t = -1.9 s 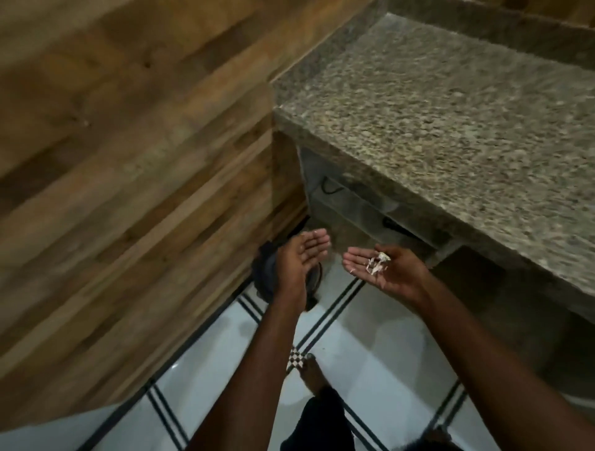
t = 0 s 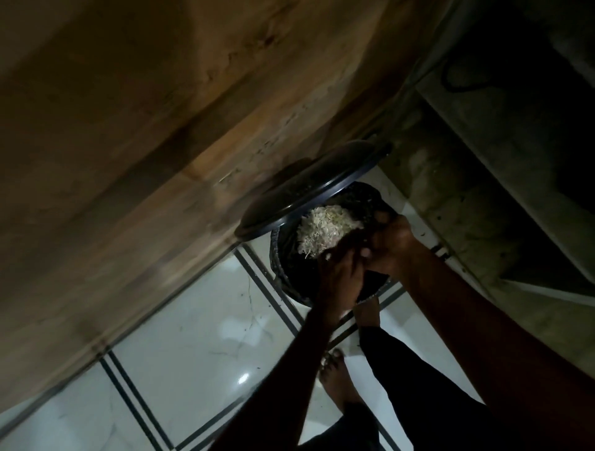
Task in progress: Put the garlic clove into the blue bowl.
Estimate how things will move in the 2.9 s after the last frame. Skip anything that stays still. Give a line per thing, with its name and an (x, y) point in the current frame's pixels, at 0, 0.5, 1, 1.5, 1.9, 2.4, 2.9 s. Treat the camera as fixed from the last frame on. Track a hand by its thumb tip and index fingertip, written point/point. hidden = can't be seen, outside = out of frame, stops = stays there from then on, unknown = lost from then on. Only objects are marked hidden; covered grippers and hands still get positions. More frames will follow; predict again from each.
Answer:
left hand: (359, 254)/(356, 244) (393, 237)/(395, 222) unknown
right hand: (375, 225)/(363, 229) (452, 237)/(422, 236) unknown

